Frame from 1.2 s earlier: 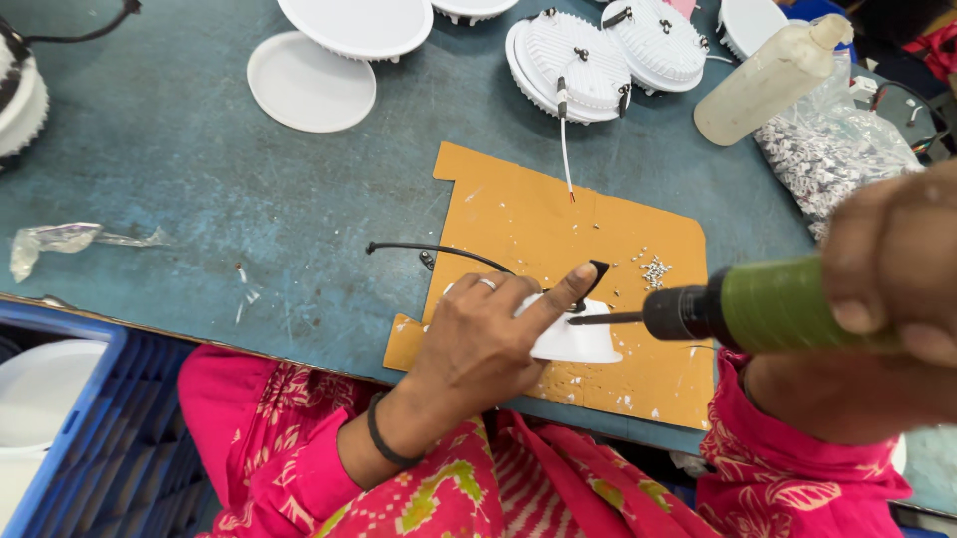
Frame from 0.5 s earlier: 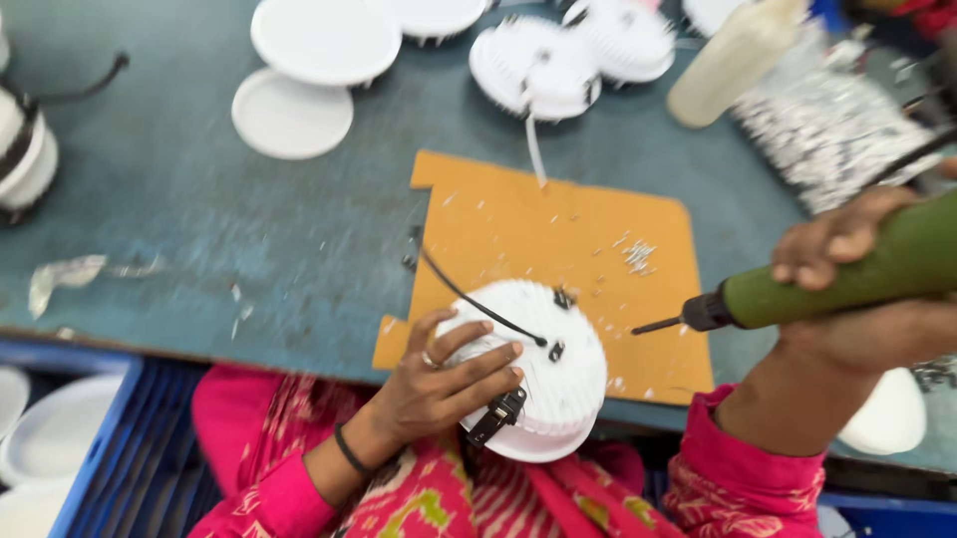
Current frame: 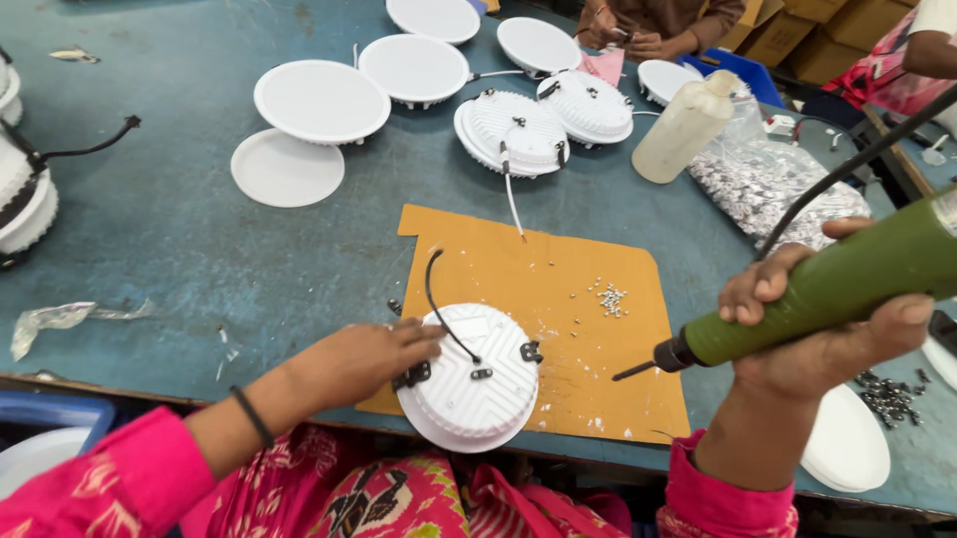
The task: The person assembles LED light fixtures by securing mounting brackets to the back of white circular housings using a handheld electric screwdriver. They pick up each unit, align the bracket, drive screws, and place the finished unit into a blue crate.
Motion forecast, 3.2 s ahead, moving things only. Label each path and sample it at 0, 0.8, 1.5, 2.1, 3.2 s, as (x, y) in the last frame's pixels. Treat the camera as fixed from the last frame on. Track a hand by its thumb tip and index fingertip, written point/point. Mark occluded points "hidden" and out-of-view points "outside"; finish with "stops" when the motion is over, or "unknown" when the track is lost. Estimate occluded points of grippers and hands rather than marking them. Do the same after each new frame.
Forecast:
green electric screwdriver: (830, 288) (672, 267) (657, 253) (639, 268) hidden
white round LED housing with black cable and brackets: (470, 375) (496, 363) (495, 360) (496, 361) (499, 347)
left hand: (394, 367)/(431, 349) (515, 390)/(513, 359) (516, 379)/(510, 358) (515, 380)/(510, 358) (521, 354)/(517, 338)
right hand: (928, 324)/(821, 256) (775, 294)/(681, 218) (709, 284)/(663, 204) (714, 300)/(655, 216) (594, 284)/(609, 260)

